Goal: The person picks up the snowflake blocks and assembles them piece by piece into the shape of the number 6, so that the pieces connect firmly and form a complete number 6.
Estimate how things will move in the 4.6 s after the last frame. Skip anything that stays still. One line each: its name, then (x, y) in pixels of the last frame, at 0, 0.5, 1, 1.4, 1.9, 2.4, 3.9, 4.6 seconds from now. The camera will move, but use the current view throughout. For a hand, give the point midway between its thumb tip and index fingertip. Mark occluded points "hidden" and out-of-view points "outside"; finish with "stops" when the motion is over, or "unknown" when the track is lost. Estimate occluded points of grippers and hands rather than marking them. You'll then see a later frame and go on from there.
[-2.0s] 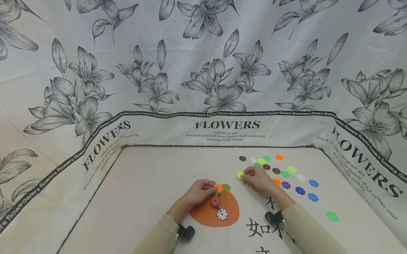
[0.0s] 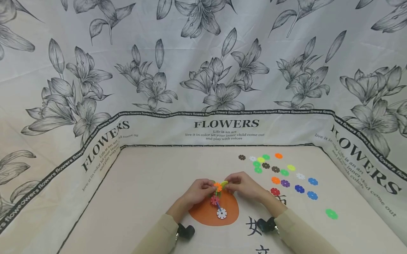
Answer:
right hand: (230, 185) (230, 184) (229, 184) (230, 184) (229, 183) (229, 183) (228, 185) (256, 167)

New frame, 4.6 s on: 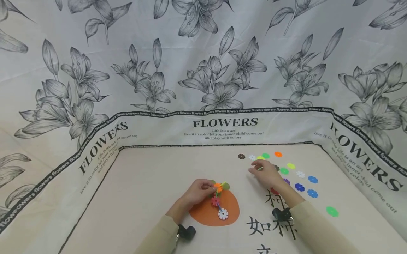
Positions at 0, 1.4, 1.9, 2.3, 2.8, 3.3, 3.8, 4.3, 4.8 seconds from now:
green snowflake block: hidden (256, 168) (252, 170) (239, 173) (231, 178) (228, 180) stops
right hand: (256, 166) (265, 168) (258, 168) (246, 172) (239, 177) (236, 179) stops

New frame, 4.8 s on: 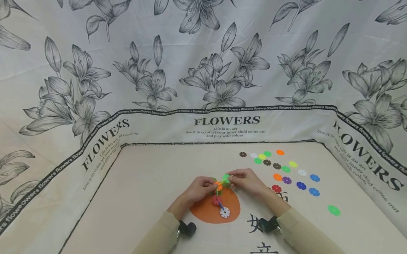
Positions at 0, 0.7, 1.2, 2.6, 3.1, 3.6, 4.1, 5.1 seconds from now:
green snowflake block: (226, 178) (224, 179) (221, 181) (218, 185) stops
green snowflake block: (258, 161) (258, 161) (258, 161) (258, 161) (258, 161) (258, 160) (257, 161) (241, 170)
right hand: (234, 176) (231, 176) (229, 179) (234, 178) (262, 162) (265, 161) (264, 162) (248, 170)

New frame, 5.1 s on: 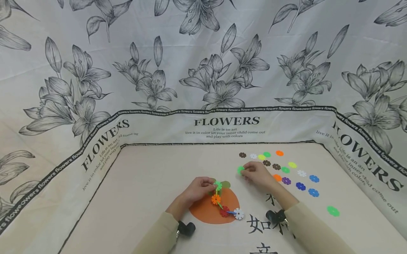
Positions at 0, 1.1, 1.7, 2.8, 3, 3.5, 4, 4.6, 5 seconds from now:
green snowflake block: (241, 170) (226, 180) (222, 182) (222, 182) (221, 182) hidden hidden (222, 181) (222, 181)
right hand: (247, 171) (233, 178) (230, 179) (228, 180) (228, 180) (228, 180) (227, 182) (230, 179) (245, 171)

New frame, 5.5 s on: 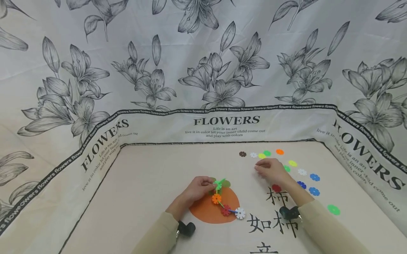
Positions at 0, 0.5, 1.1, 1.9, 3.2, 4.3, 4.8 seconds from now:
brown snowflake block: (267, 162) (267, 162) (266, 162) (263, 164) (238, 174) (228, 177) (226, 177)
right hand: (261, 165) (270, 161) (272, 160) (270, 162) (245, 172) (236, 175) (234, 176)

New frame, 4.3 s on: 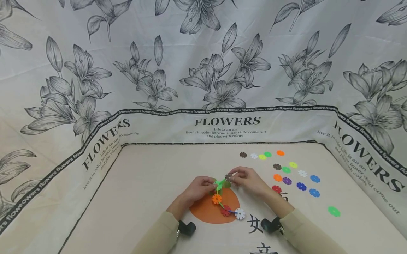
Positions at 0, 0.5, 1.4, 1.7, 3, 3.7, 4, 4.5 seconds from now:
green snowflake block: (219, 186) (219, 185) (218, 185) (220, 187) (214, 198) stops
green snowflake block: (223, 181) (223, 181) (222, 182) (222, 182) (216, 189) stops
brown snowflake block: (228, 177) (227, 177) (225, 178) (225, 178) (219, 184) stops
right hand: (236, 176) (234, 177) (233, 178) (233, 177) (229, 178) (251, 154) (249, 155) (249, 157)

